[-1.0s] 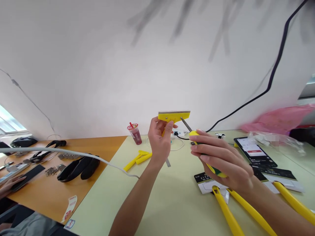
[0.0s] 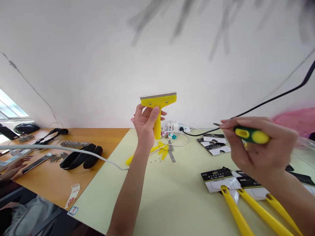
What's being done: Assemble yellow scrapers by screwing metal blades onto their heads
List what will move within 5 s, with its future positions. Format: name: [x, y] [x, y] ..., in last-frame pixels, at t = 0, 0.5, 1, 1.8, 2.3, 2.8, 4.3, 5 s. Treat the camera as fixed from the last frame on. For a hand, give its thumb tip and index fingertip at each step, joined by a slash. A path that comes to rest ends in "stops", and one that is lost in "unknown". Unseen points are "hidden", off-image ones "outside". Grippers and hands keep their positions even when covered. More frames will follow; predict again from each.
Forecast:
yellow scraper with blade: [157, 115] [179, 138] [173, 134] [172, 138] [167, 135] [174, 127] [186, 143] [183, 135]
green and yellow screwdriver: [244, 133] [223, 143] [218, 147] [217, 148] [214, 146] hidden [209, 146] [223, 141]
black and white packaging card: [218, 149] [218, 149] [218, 149] [213, 154] [203, 147] hidden [197, 138] [205, 129]
left hand: [161, 107]/[153, 106] [188, 132]/[190, 127] [178, 120]/[183, 119] [183, 128]/[177, 124] [178, 124]/[173, 122] [177, 114]/[168, 114] [196, 135]/[192, 131] [204, 139]/[204, 128]
right hand: [222, 130]/[225, 126] [219, 146]/[220, 142] [225, 152]/[211, 143] [218, 156]/[215, 148] [211, 150]/[209, 145] unknown

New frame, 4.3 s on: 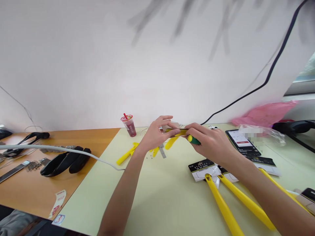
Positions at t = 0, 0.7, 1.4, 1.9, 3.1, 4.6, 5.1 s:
yellow scraper with blade: [173, 138] [170, 131] [172, 139] [191, 186] [209, 200] stops
green and yellow screwdriver: [193, 140] [204, 134] [217, 125] [195, 149] [190, 151] [210, 135] [179, 161]
black and white packaging card: [180, 132] [186, 123] [176, 118] [185, 160] [192, 175] stops
yellow scraper handle: hidden hidden hidden hidden [144, 149] [190, 156] [178, 192]
small yellow clamp plate: [156, 152] [156, 152] [156, 152] [156, 152] [156, 152] [156, 152] [157, 145]
left hand: [181, 130]/[178, 127] [187, 133]/[188, 124] [172, 118]/[169, 118] [180, 162]/[174, 159] [146, 151]/[148, 143] [163, 151]/[160, 149] [157, 153]/[155, 147]
right hand: [199, 136]/[189, 136] [195, 130]/[193, 130] [196, 122]/[197, 119] [187, 158]/[188, 155] [186, 158]/[187, 155] [192, 139]/[195, 141] [174, 166]/[176, 168]

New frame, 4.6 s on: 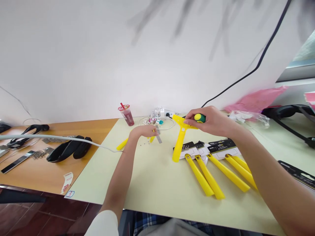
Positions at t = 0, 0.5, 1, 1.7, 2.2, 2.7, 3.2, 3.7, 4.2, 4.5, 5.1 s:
green and yellow screwdriver: [199, 118] [173, 143] [170, 151] [185, 157] [176, 178] [177, 157] [178, 158] [178, 157] [187, 148] [199, 140] [188, 157]
yellow scraper handle: [181, 136] [171, 168] [171, 175] [171, 175] [168, 177] [169, 152] [171, 151] [170, 151] [183, 159] [194, 152] [190, 158]
small yellow clamp plate: [153, 138] [153, 132] [154, 138] [169, 153] [167, 153] [156, 144] [163, 144] [163, 144] [171, 145] [181, 139] [176, 147]
metal blade strip: [159, 138] [159, 138] [161, 139] [166, 142] stops
left hand: [159, 136]/[157, 135] [154, 139]/[152, 135] [153, 142]/[151, 140] [166, 151]/[165, 152] [167, 152]/[165, 151] [161, 142]/[161, 139] [162, 145]/[162, 141] [161, 146]/[161, 141] [168, 149]/[168, 142] [164, 138]/[166, 135] [167, 145]/[164, 145]
right hand: [183, 122]/[187, 125] [168, 148]/[170, 150] [166, 158]/[169, 155] [175, 157]/[182, 156] [167, 180]/[176, 178] [172, 156]/[174, 153] [173, 156]/[175, 152] [172, 156]/[175, 153] [173, 148]/[177, 151] [183, 139]/[187, 143] [175, 141]/[179, 146]

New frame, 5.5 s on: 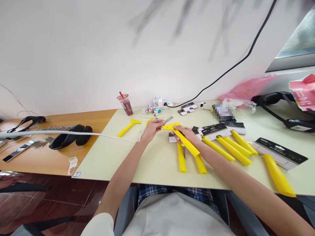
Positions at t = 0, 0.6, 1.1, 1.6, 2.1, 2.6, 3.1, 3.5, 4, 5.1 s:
green and yellow screwdriver: [182, 141] [181, 137] [183, 139] [183, 138] [183, 140] [181, 145] [181, 147] [181, 148] [181, 149] [182, 152]
yellow scraper handle: [183, 138] [181, 139] [182, 140] [183, 141] [185, 140] [183, 142] [183, 143] stops
metal blade strip: [167, 121] [169, 124] [170, 124] [171, 124] [173, 122] [169, 126] [169, 128] [170, 128] [170, 128] [167, 129]
left hand: [166, 122]/[165, 122] [169, 123]/[168, 123] [170, 123]/[169, 125] [172, 123]/[169, 125] [157, 123]/[157, 124] [148, 130]/[148, 131] [155, 127]/[154, 129] [168, 132]/[166, 133] [167, 132]/[164, 130] [146, 128]/[147, 128]
right hand: [172, 125]/[174, 130] [171, 126]/[174, 130] [171, 126]/[173, 130] [171, 126]/[175, 130] [173, 124]/[176, 130] [170, 127]/[173, 135] [169, 128]/[172, 136] stops

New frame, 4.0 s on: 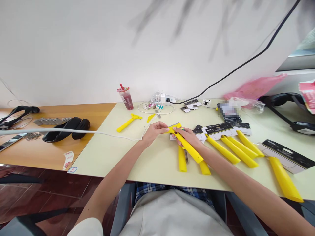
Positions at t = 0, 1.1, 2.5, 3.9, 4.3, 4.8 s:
green and yellow screwdriver: [185, 148] [186, 151] [185, 149] [182, 132] stops
small yellow clamp plate: [174, 128] [172, 129] [171, 129] [172, 128] [171, 129] [169, 134]
metal blade strip: [173, 125] [171, 126] [170, 126] [171, 126] [170, 127] [166, 133]
left hand: [170, 130]/[167, 128] [147, 124]/[148, 124] [150, 126]/[150, 127] [178, 127]/[176, 121] [178, 128]/[178, 124] [176, 130]/[177, 127]
right hand: [170, 127]/[174, 133] [171, 126]/[175, 134] [171, 127]/[174, 134] [170, 130]/[173, 131] [170, 131]/[172, 133] [170, 135]/[173, 141]

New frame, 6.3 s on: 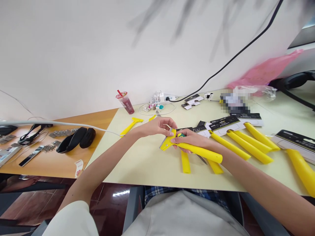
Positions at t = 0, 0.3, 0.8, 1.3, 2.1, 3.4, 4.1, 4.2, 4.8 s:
green and yellow screwdriver: [181, 136] [181, 136] [181, 135] [196, 123] [187, 116] hidden [221, 107] [214, 105] [140, 102]
yellow scraper handle: [191, 148] [191, 149] [191, 148] [192, 137] [179, 129] [165, 106] [146, 115] [142, 116] [124, 119]
small yellow clamp plate: [168, 141] [168, 141] [168, 140] [187, 114] [178, 108] [171, 88] [151, 100] [146, 102] [123, 107]
metal blade strip: [165, 140] [165, 140] [165, 138] [187, 111] hidden [170, 83] [151, 96] [145, 99] [122, 104]
left hand: [174, 136]/[176, 131] [173, 136]/[172, 136] [175, 132]/[175, 130] [187, 131]/[184, 116] [182, 109]/[181, 107] [167, 87]/[165, 95] [147, 100]/[147, 105] [142, 102]/[141, 107] [121, 108]/[122, 113]
right hand: [170, 143]/[175, 146] [169, 144]/[175, 147] [170, 141]/[175, 145] [185, 117]/[185, 124] [176, 114]/[176, 115] unknown

